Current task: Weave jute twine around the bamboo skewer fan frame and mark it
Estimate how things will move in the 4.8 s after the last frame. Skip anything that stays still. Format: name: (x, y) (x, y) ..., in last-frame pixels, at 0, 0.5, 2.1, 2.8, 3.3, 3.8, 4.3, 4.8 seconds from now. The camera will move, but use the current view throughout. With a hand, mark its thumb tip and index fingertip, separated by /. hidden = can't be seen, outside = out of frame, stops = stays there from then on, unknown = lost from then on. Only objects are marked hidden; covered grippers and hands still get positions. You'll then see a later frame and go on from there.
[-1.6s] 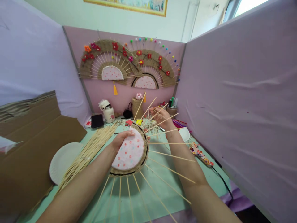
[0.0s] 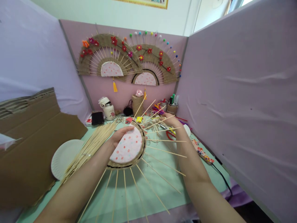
left hand: (134, 129)/(145, 128) (134, 129)/(145, 129) (135, 130)/(145, 129) (135, 123)/(145, 121) (135, 122)/(145, 122) (138, 125)/(145, 127) (136, 123)/(144, 125) (130, 118)/(133, 116)
right hand: (159, 117)/(162, 115) (137, 123)/(135, 126) unknown

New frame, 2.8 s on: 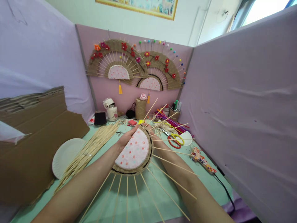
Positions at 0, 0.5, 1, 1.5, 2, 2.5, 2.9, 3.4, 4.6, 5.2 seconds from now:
bamboo skewer fan frame with polka-dot base: (136, 151) (136, 151) (136, 152) (136, 150) (130, 144) (134, 148) (134, 148) (135, 148) (131, 150) (132, 150)
jute twine: hidden (157, 126) (157, 124) (158, 125) (153, 129) (154, 133) (154, 136) (155, 137) hidden (154, 136)
left hand: (140, 126)/(149, 125) (139, 125)/(149, 126) (142, 128)/(149, 130) (141, 126)/(148, 129) (135, 120)/(138, 118) (138, 121)/(138, 120) (139, 122)/(138, 121) (140, 123)/(139, 121) (136, 123)/(138, 123) (138, 125)/(139, 126)

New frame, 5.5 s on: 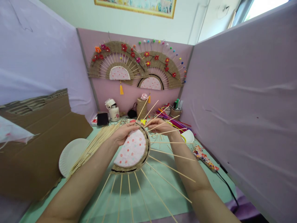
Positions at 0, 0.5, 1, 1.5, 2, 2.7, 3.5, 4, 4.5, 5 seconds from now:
bamboo skewer fan frame with polka-dot base: (134, 149) (132, 148) (133, 149) (127, 139) (133, 139) (137, 148) (141, 152) (138, 147) (137, 146) (131, 141)
jute twine: (155, 134) (157, 129) (158, 128) (155, 129) (155, 133) (156, 137) (158, 135) (159, 134) (158, 134) (157, 128)
left hand: (141, 128)/(141, 126) (139, 127)/(139, 125) (140, 129)/(139, 127) (129, 119)/(129, 117) (129, 119)/(133, 113) (135, 125)/(139, 121) (144, 134)/(144, 130) (141, 131)/(142, 130) (139, 130)/(139, 129) (133, 125)/(135, 123)
right hand: (148, 128)/(146, 128) (165, 115)/(163, 114) (177, 105)/(175, 106) (157, 120)/(158, 121) (154, 136)/(154, 138) (153, 137)/(147, 134) (149, 132)/(147, 131) (150, 126)/(147, 126) (151, 130)/(148, 128) (165, 117)/(164, 116)

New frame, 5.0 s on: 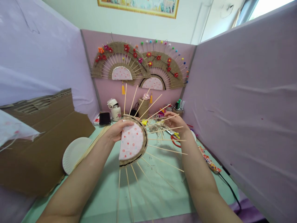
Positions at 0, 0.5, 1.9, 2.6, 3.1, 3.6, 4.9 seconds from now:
bamboo skewer fan frame with polka-dot base: (133, 140) (132, 143) (131, 132) (134, 134) (137, 136) (142, 135) (135, 131)
jute twine: (159, 128) (158, 127) (153, 130) (153, 136) (155, 136) (156, 135) (154, 133)
left hand: (135, 125)/(137, 123) (136, 128)/(136, 128) (127, 115)/(129, 106) (129, 117)/(132, 108) (134, 120)/(138, 114) (136, 121)/(139, 121) (132, 123)/(136, 118)
right hand: (167, 117)/(166, 116) (177, 107)/(174, 110) (153, 132)/(153, 135) (152, 137)/(154, 141) (146, 127)/(142, 118) (145, 120)/(143, 120) (149, 123)/(147, 122)

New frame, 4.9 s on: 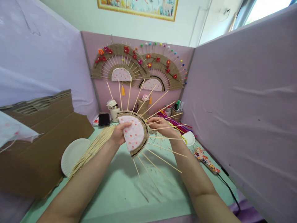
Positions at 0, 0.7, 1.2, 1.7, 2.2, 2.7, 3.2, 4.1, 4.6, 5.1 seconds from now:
bamboo skewer fan frame with polka-dot base: (135, 132) (132, 134) (126, 127) (127, 126) (131, 129) (131, 127) (134, 126) (135, 125) (126, 123) (128, 126)
jute twine: (154, 134) (158, 129) (155, 129) (150, 132) (151, 133) (148, 134) (150, 135) (151, 133) stops
left hand: (132, 124)/(136, 119) (132, 126)/(136, 123) (123, 118)/(126, 113) (122, 117)/(124, 112) (126, 119)/(129, 115) (127, 120)/(129, 115) (130, 122)/(133, 114) (134, 123)/(135, 115) (127, 122)/(129, 114) (123, 125)/(129, 113)
right hand: (148, 124)/(147, 124) (185, 108)/(180, 108) (163, 117)/(161, 117) (150, 137)/(149, 139) (147, 127)/(144, 116) (140, 127)/(139, 118) (143, 123)/(142, 116) (145, 121)/(145, 114) (149, 123)/(145, 120) (146, 129)/(141, 127)

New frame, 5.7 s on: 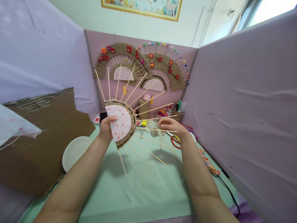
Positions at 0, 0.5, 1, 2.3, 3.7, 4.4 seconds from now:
bamboo skewer fan frame with polka-dot base: (121, 121) (120, 120) (118, 118) (125, 120) (130, 121) (118, 115)
left hand: (117, 119)/(121, 108) (117, 117)/(119, 108) (114, 115)/(116, 106) (121, 117)/(123, 109) (131, 124)/(136, 114) (119, 118)/(125, 106)
right hand: (160, 126)/(158, 125) (170, 110)/(168, 109) (168, 111)/(165, 112) (145, 126)/(147, 114) (147, 119)/(146, 119) (157, 120)/(155, 116)

